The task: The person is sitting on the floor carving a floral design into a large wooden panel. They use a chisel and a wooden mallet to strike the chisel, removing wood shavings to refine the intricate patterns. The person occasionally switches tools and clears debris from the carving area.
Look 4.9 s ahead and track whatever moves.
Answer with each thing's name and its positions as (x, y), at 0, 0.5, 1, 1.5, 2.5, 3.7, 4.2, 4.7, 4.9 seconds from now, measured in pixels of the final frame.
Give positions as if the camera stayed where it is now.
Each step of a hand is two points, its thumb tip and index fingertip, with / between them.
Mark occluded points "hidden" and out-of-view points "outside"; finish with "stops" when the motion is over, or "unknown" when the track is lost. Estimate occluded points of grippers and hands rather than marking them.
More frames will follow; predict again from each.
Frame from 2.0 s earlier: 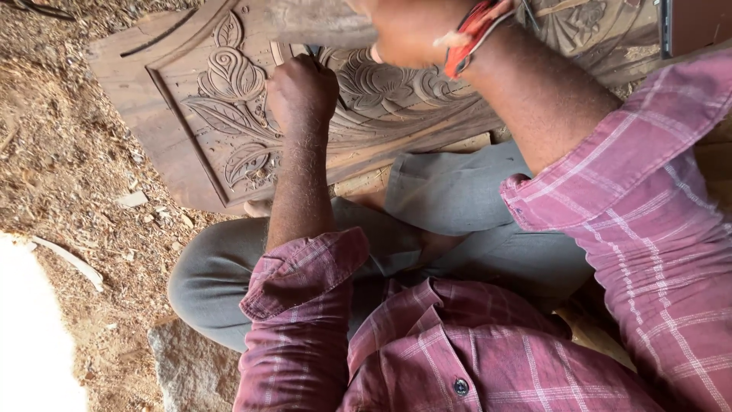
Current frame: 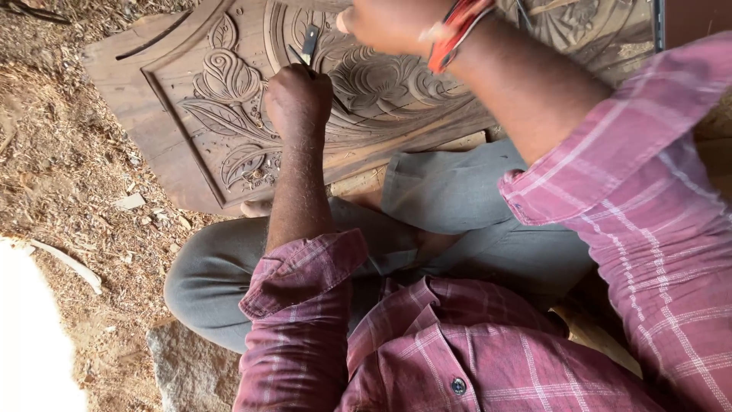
thin metal chisel: (302, 62) (307, 65) (310, 63) hidden hidden (228, 78) (234, 74) stops
long dark wooden mallet: hidden hidden (300, 5) (507, 36) (505, 6) (506, 11) (503, 7) stops
flat steel blade with black end: (305, 61) (305, 61) (305, 61) (305, 61) (238, 92) (227, 106) stops
left hand: (307, 77)/(313, 87) (312, 79)/(317, 87) (322, 74)/(324, 81) (247, 57)/(244, 58) (238, 96)/(221, 109) (233, 79)/(210, 59) (234, 71)/(215, 56) (242, 73)/(215, 57) (247, 74)/(217, 56)

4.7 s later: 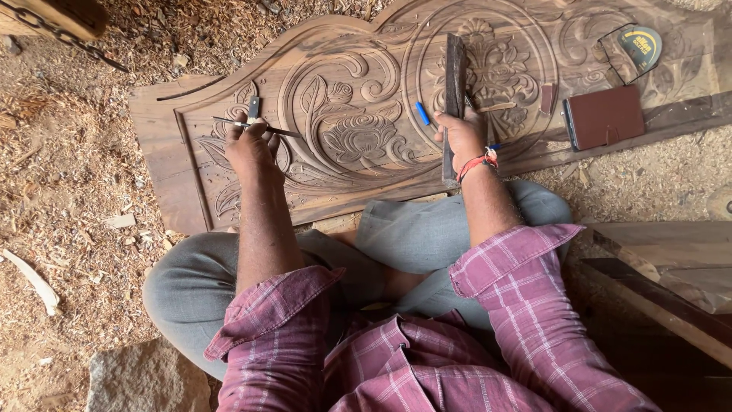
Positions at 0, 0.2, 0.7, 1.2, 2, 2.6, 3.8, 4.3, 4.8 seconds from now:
long dark wooden mallet: (453, 106) (452, 107) (450, 107) (447, 108) (443, 110) (442, 106) (438, 109) stops
left hand: (263, 126)/(245, 114) (266, 126)/(246, 113) (269, 127)/(247, 112) (270, 129)/(249, 113) (268, 121)/(249, 118) (268, 120)/(252, 114) (272, 118)/(268, 118) stops
right hand: (436, 113)/(441, 114) (435, 114)/(439, 114) (433, 113)/(439, 111) (431, 115)/(435, 112) (427, 118)/(432, 110) (427, 115)/(433, 105) (424, 119)/(430, 110) stops

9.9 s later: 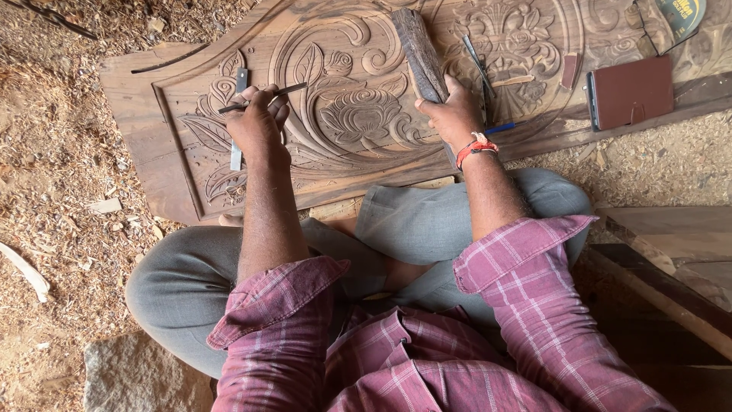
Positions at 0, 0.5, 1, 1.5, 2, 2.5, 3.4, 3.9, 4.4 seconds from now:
thin metal chisel: (262, 97) (262, 100) (264, 101) (294, 76) (385, 51) (387, 62) (390, 76) (392, 83) hidden
long dark wooden mallet: (431, 86) (431, 88) (430, 89) (433, 91) (449, 94) (441, 95) (439, 96) stops
left hand: (265, 92)/(254, 89) (264, 94)/(253, 91) (267, 95)/(256, 92) (294, 71)/(274, 40) (364, 64)/(387, 47) (368, 66)/(398, 46) unknown
right hand: (416, 103)/(429, 81) (415, 105)/(431, 82) (414, 105)/(432, 81) (418, 94)/(419, 93) (427, 100)/(437, 102) (421, 100)/(432, 104) (418, 100)/(430, 102) (414, 101)/(428, 98) (414, 98)/(427, 92)

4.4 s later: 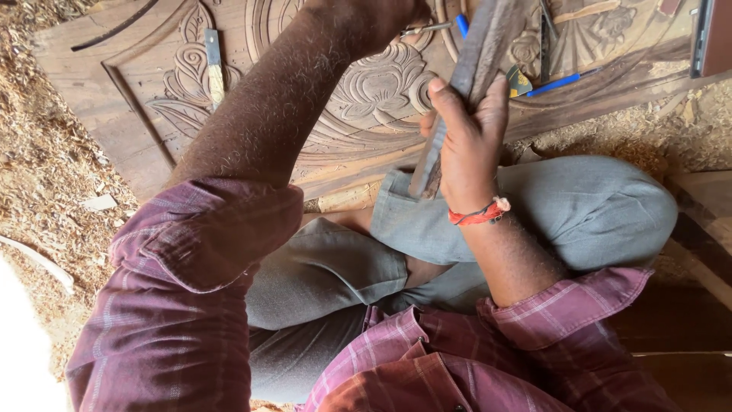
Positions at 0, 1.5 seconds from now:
long dark wooden mallet: (469, 78) (451, 82)
right hand: (439, 83)/(460, 68) (418, 94)/(442, 86)

